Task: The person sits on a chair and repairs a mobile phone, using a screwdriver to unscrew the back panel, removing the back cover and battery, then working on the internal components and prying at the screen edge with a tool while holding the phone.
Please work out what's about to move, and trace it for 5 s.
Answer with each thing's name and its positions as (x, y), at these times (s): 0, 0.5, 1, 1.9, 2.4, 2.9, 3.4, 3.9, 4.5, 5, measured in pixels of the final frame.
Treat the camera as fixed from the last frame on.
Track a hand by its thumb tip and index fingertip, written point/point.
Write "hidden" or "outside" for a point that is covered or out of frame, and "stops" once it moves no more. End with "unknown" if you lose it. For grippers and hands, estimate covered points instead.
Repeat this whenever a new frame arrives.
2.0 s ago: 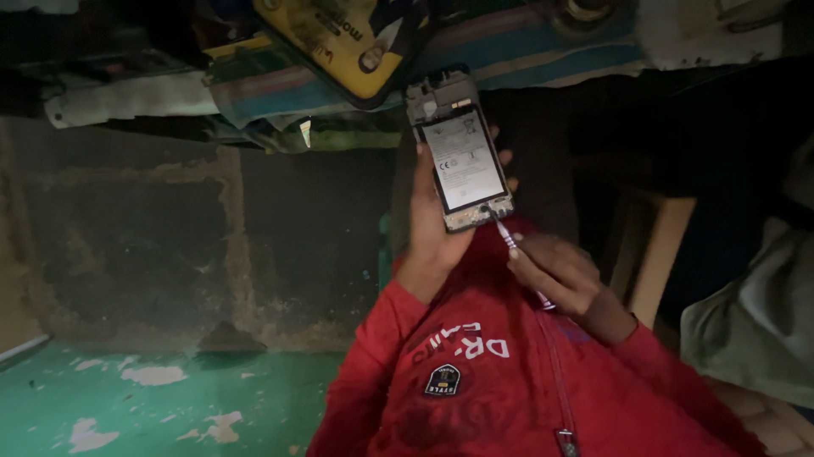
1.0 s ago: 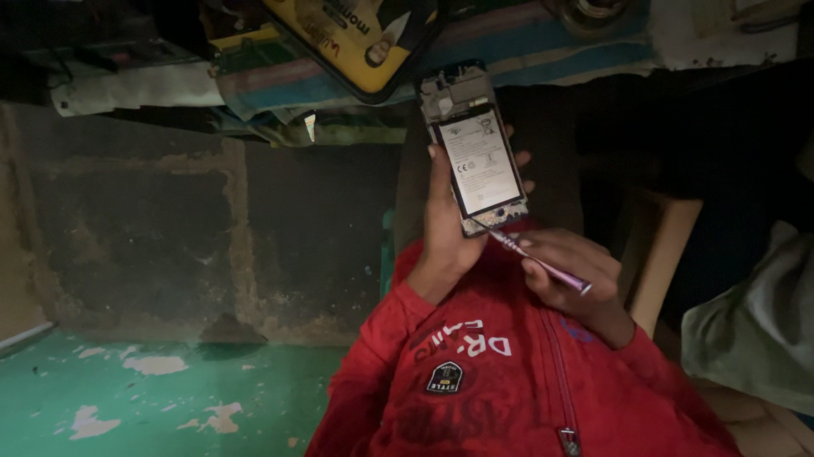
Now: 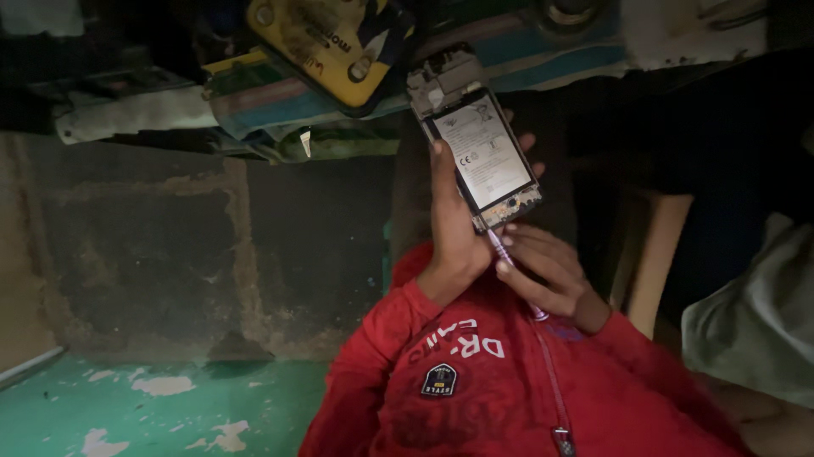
opened smartphone: (476, 142) (459, 143) (469, 139) (468, 141) (506, 151) (516, 184) (539, 196) (503, 182) (523, 208) (518, 203)
flat phone battery: (482, 151) (468, 152) (482, 163) (481, 158) (510, 175) (517, 208) (542, 213) (545, 263) (541, 258) (533, 249)
pink precision screwdriver: (513, 269) (524, 279) (553, 168) (550, 157) (594, 161) (701, 178) (670, 132) (587, 173) (740, 209) (603, 218)
left hand: (432, 147)/(485, 112) (416, 148)/(463, 108) (445, 182)/(459, 128) (454, 189)/(470, 133) (482, 201)/(496, 144) (480, 223)/(526, 169) (498, 255)/(527, 199) (486, 208)/(486, 174) (516, 257)/(523, 198) (508, 236)/(512, 193)
right hand: (503, 272)/(500, 264) (500, 292)/(503, 282) (481, 233)/(527, 155) (493, 210)/(521, 147) (540, 186)/(572, 140) (694, 189)/(673, 161) (688, 117)/(636, 150) (594, 162)/(563, 186) (732, 194)/(688, 214) (563, 228)/(581, 217)

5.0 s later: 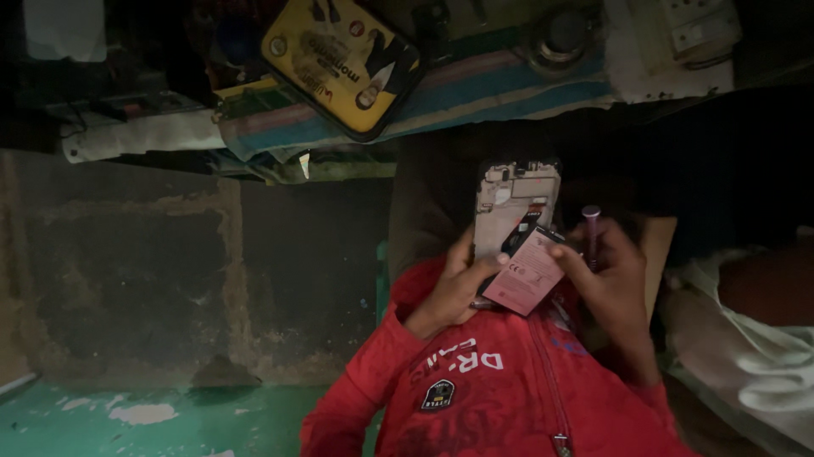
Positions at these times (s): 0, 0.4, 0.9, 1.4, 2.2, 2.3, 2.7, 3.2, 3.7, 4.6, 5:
opened smartphone: (511, 226) (506, 226) (504, 225) (487, 226) (482, 224) (478, 225) (468, 216) (464, 215) (479, 203) (520, 214) (529, 221)
flat phone battery: (528, 270) (569, 258) (592, 202) (529, 152) (466, 74) stops
pink precision screwdriver: (591, 241) (642, 224) (644, 206) (571, 180) (486, 119) (484, 117) (497, 77) (491, 62) (484, 46) stops
left hand: (503, 258)/(505, 216) (490, 232)/(507, 217) (495, 228)/(497, 199) (479, 232)/(476, 205) (475, 231)/(468, 206) (474, 230)/(464, 205) (463, 223)/(456, 202) (459, 218)/(454, 195) (457, 214)/(460, 183) (479, 231)/(496, 196) (503, 258)/(513, 215)
right hand: (554, 250)/(571, 239) (619, 233)/(615, 235) (633, 205)/(628, 216) (544, 186)/(546, 184) (470, 123)/(467, 111) (466, 122)/(464, 107) (476, 74)/(481, 29) (463, 68)/(462, 39) (534, 117)/(538, 98) (566, 216)/(554, 202) (554, 216)/(542, 204)

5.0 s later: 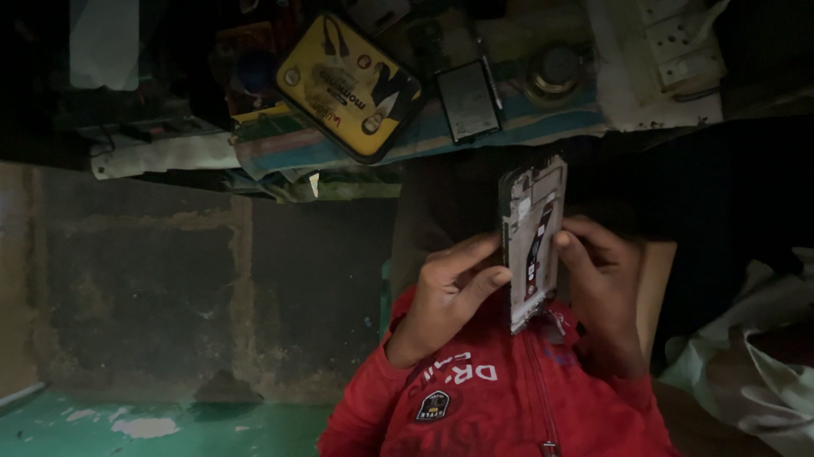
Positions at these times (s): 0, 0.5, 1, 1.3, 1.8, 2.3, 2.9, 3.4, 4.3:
opened smartphone: (533, 242) (533, 242) (531, 211) (542, 204) (563, 228) (577, 240) (578, 248) (570, 262) (525, 232)
left hand: (507, 277)/(516, 236) (505, 276)/(515, 240) (513, 266)/(515, 227) (522, 268)/(523, 227) (530, 283)/(533, 239) (539, 296)/(549, 255) (547, 304)/(556, 268) (527, 258)/(518, 194) (494, 240)/(487, 192)
right hand: (557, 238)/(546, 226) (556, 238)/(558, 208) (500, 293)/(568, 190) (505, 282)/(564, 189) (513, 282)/(556, 201) (516, 295)/(560, 212) (525, 298)/(552, 213) (562, 289)/(546, 226) (532, 249)/(543, 204)

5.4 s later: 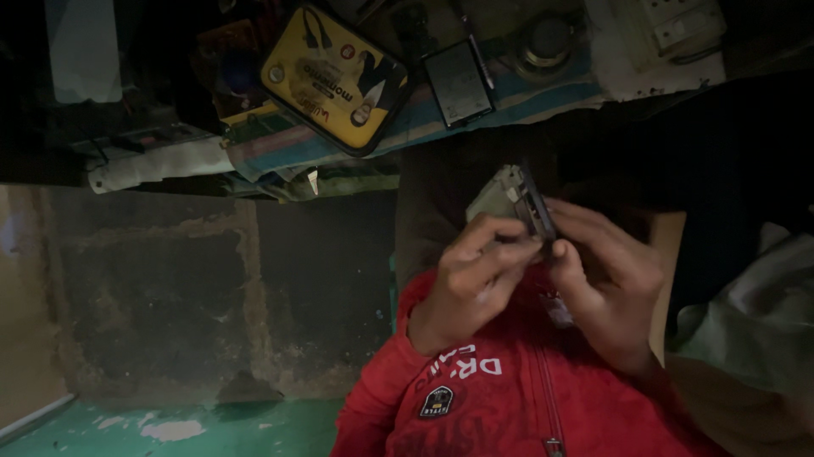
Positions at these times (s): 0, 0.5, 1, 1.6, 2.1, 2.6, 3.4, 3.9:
opened smartphone: (511, 213) (503, 213) (500, 213) (528, 219) (556, 276) (564, 291) (524, 285) (507, 280)
left hand: (529, 257)/(537, 245) (528, 256)/(546, 243) (530, 256)/(544, 242) (530, 270)/(522, 256) (518, 321)/(511, 314) (514, 339)/(503, 333) (461, 306)/(526, 273) (471, 258)/(534, 238)
right hand: (553, 241)/(549, 210) (557, 241)/(556, 224) (556, 239)/(555, 225) (542, 258)/(551, 238) (554, 295)/(620, 243) (558, 316)/(614, 289) (546, 296)/(581, 270) (558, 255)/(565, 237)

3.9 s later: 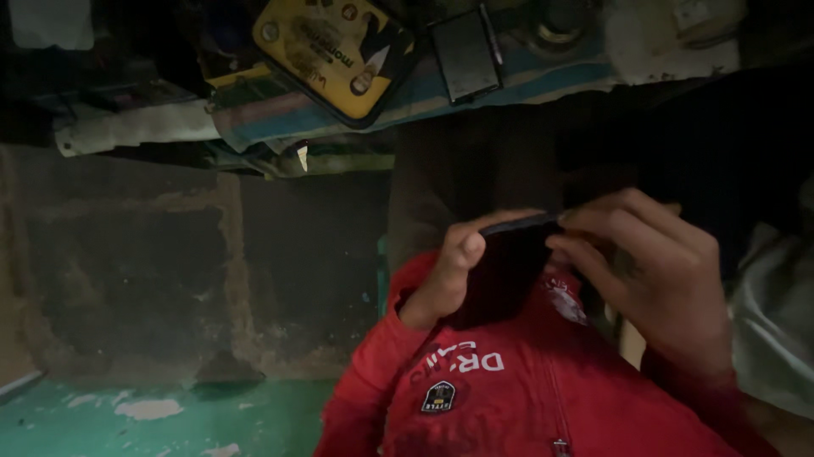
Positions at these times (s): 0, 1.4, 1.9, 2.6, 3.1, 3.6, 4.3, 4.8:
opened smartphone: (506, 264) (510, 259) (509, 257) (509, 257) (503, 258) (497, 256) (496, 252) (480, 236)
left hand: (470, 241)/(533, 223) (495, 215)/(489, 251) (494, 204)/(504, 238) (491, 208)/(542, 219) (477, 215)/(515, 219) (471, 208)/(526, 212) (470, 228)/(511, 201) (428, 190)/(449, 205)
right hand: (560, 240)/(570, 222) (579, 203)/(567, 207) (574, 202)/(566, 198) (574, 189)/(562, 200) (569, 193)/(560, 203) (553, 197)/(548, 196) (551, 200)/(541, 208) (520, 233)/(517, 217)

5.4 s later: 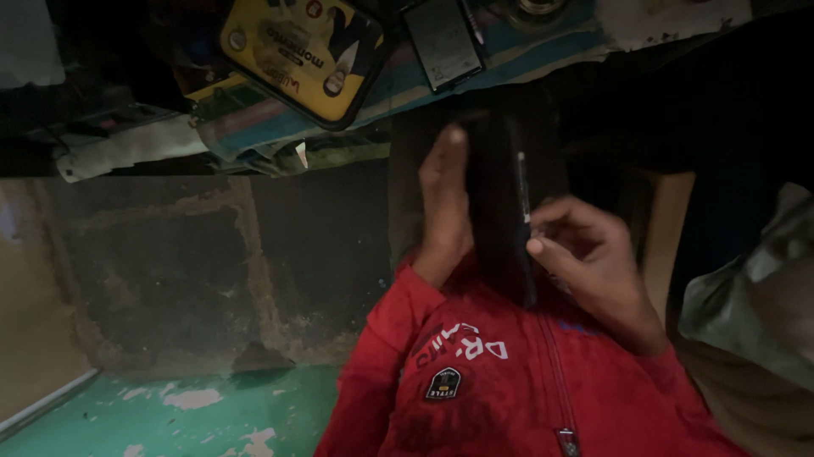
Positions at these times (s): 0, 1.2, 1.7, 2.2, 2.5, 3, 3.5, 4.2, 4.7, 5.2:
opened smartphone: (502, 207) (547, 174) (555, 160) (556, 160) (563, 158) (545, 161) (509, 187) (482, 192) (482, 184) (482, 184)
left hand: (461, 134)/(475, 127) (547, 215)/(514, 124) (556, 204)/(529, 118) (550, 214)/(530, 139) (550, 209)/(532, 139) (534, 203)/(520, 133) (503, 186)/(499, 137) (480, 187)/(478, 146) (482, 177)/(475, 142) (481, 176)/(474, 140)
right hand: (528, 242)/(529, 226) (550, 241)/(561, 164) (548, 227)/(558, 160) (540, 220)/(557, 169) (540, 216)/(565, 152) (527, 233)/(555, 145) (540, 194)/(544, 167) outside outside outside

